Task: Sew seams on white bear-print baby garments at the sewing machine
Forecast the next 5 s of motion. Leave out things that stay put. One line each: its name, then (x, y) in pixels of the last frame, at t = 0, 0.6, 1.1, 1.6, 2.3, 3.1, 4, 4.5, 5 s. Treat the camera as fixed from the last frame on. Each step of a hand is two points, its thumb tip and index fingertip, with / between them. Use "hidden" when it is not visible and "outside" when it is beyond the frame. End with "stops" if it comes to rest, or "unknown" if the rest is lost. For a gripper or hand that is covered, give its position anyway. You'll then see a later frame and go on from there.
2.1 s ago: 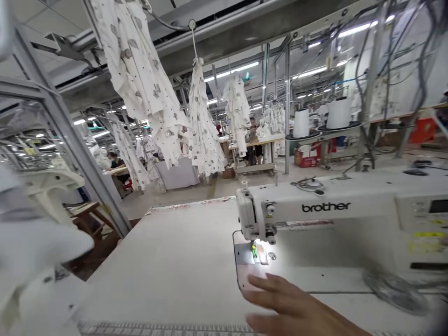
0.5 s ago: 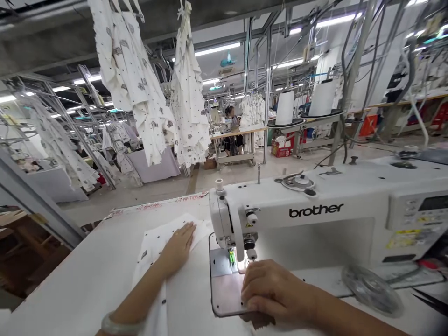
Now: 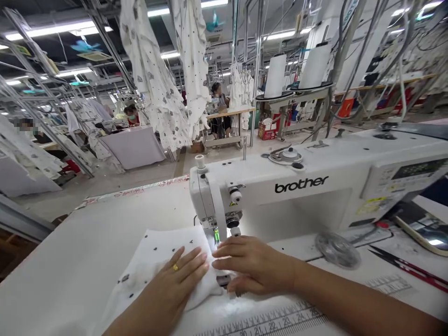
small white bear-print ruffled garment piece: (155, 266) (163, 264) (164, 263) (170, 260) (171, 247) (169, 260) (168, 252) (168, 254) (169, 248)
left hand: (186, 282)/(211, 265) (188, 262)/(197, 245) (191, 271)/(211, 256) (198, 269)/(220, 255) (200, 253)/(219, 244) (217, 269)/(218, 275) (208, 262)/(219, 261) (216, 259)/(218, 255) (203, 267)/(222, 265)
right hand: (228, 293)/(215, 269) (229, 299)/(222, 280) (226, 293)/(221, 274) (227, 282)/(227, 266) (226, 267)/(228, 254) (227, 271)/(229, 265) (226, 266)/(224, 258) (220, 252)/(224, 252) (230, 275)/(229, 267)

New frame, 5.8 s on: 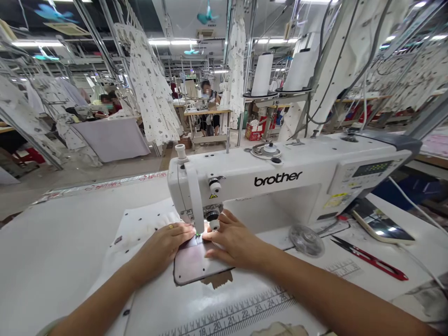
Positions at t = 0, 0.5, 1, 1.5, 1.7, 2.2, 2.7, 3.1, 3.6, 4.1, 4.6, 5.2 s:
small white bear-print ruffled garment piece: (140, 241) (120, 251) (112, 293) (130, 298) (134, 293) (131, 291) (138, 275) (140, 274) (139, 265) (142, 261) (142, 256) (138, 251)
left hand: (180, 238)/(196, 234) (163, 214)/(173, 215) (171, 289)/(174, 269) (188, 255)/(187, 252) (185, 248)/(185, 246) (183, 274)/(201, 254) (182, 255)/(201, 242) (182, 254)/(200, 240) (186, 251)/(202, 247) (183, 252)/(204, 247) (179, 249)/(203, 244) (177, 242)/(199, 234)
right hand: (205, 257)/(204, 240) (207, 244)/(205, 238) (204, 268)/(201, 261) (202, 281)/(204, 259) (205, 283)/(207, 267) (206, 282)/(199, 259) (203, 268)/(202, 247) (206, 261)/(206, 255) (209, 246)/(210, 248) (206, 266)/(206, 252) (205, 266)/(203, 248) (206, 253)/(204, 242)

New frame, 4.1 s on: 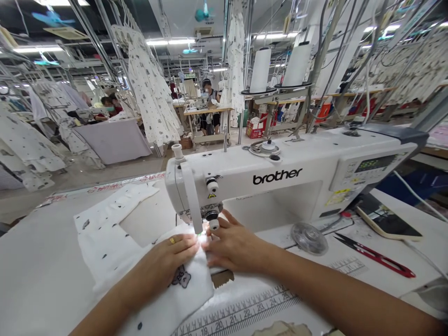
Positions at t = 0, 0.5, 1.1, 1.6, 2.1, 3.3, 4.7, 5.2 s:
small white bear-print ruffled garment piece: (143, 261) (143, 256) (139, 252) (133, 260) (170, 283) (164, 300) (154, 322) (154, 322)
left hand: (184, 252)/(205, 247) (180, 249)/(203, 244) (178, 242)/(200, 233) (102, 244)/(99, 246) unknown
right hand: (207, 265)/(207, 252) (206, 265)/(203, 248) (207, 252)/(205, 242) (205, 257)/(201, 246) (202, 324)/(181, 293) (207, 258)/(208, 251) (210, 268)/(198, 269) (192, 306)/(172, 283)

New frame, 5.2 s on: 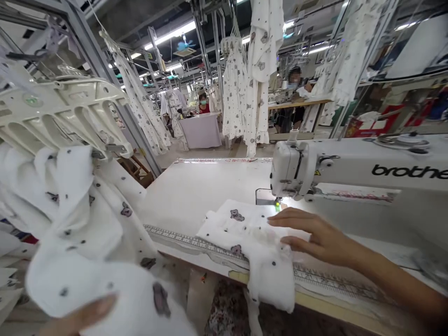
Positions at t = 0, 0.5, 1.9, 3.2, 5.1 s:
large white bear-print garment body: (131, 233) (192, 228) (218, 207) (227, 201) (230, 209)
right hand: (284, 241)/(268, 224) (249, 241)/(242, 226) (292, 230)/(286, 229) (289, 231)/(283, 230) (290, 222)/(288, 218)

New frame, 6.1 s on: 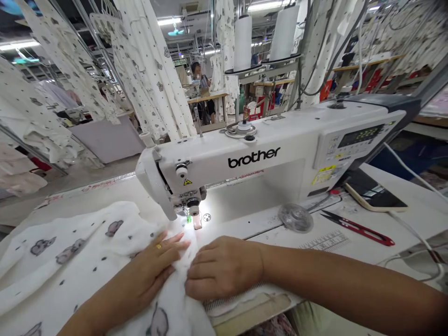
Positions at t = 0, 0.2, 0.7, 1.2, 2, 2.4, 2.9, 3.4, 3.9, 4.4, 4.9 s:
large white bear-print garment body: (109, 271) (111, 267) (106, 267) (109, 263) (107, 262) (108, 261) (107, 261) (109, 262) (109, 262) (111, 258) (107, 262)
left hand: (166, 267)/(188, 249) (171, 269)/(186, 259) (175, 244)/(189, 238) (184, 286)/(183, 248) (169, 241)/(174, 236) (173, 254)/(183, 244) (177, 246)/(193, 242) (173, 234)/(181, 235) (176, 246)/(188, 250) (175, 254)/(197, 242) (173, 239)/(193, 227)
right hand: (193, 294)/(194, 289) (198, 289)/(198, 289) (197, 257)/(197, 262) (198, 283)/(204, 282) (193, 263)/(182, 249) (199, 275)/(203, 264) (196, 259)/(209, 252) (195, 244)/(189, 234) (199, 245)/(201, 243) (200, 241)/(195, 236) (198, 238)/(194, 225)

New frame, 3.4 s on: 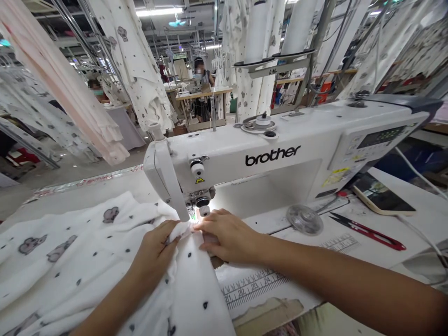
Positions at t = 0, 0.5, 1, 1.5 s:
left hand: (177, 234)/(185, 236) (181, 247)/(194, 252) (179, 256)/(202, 244) (176, 239)/(197, 227)
right hand: (201, 246)/(194, 234) (205, 246)/(207, 244) (206, 243)/(201, 237) (203, 239)/(199, 225)

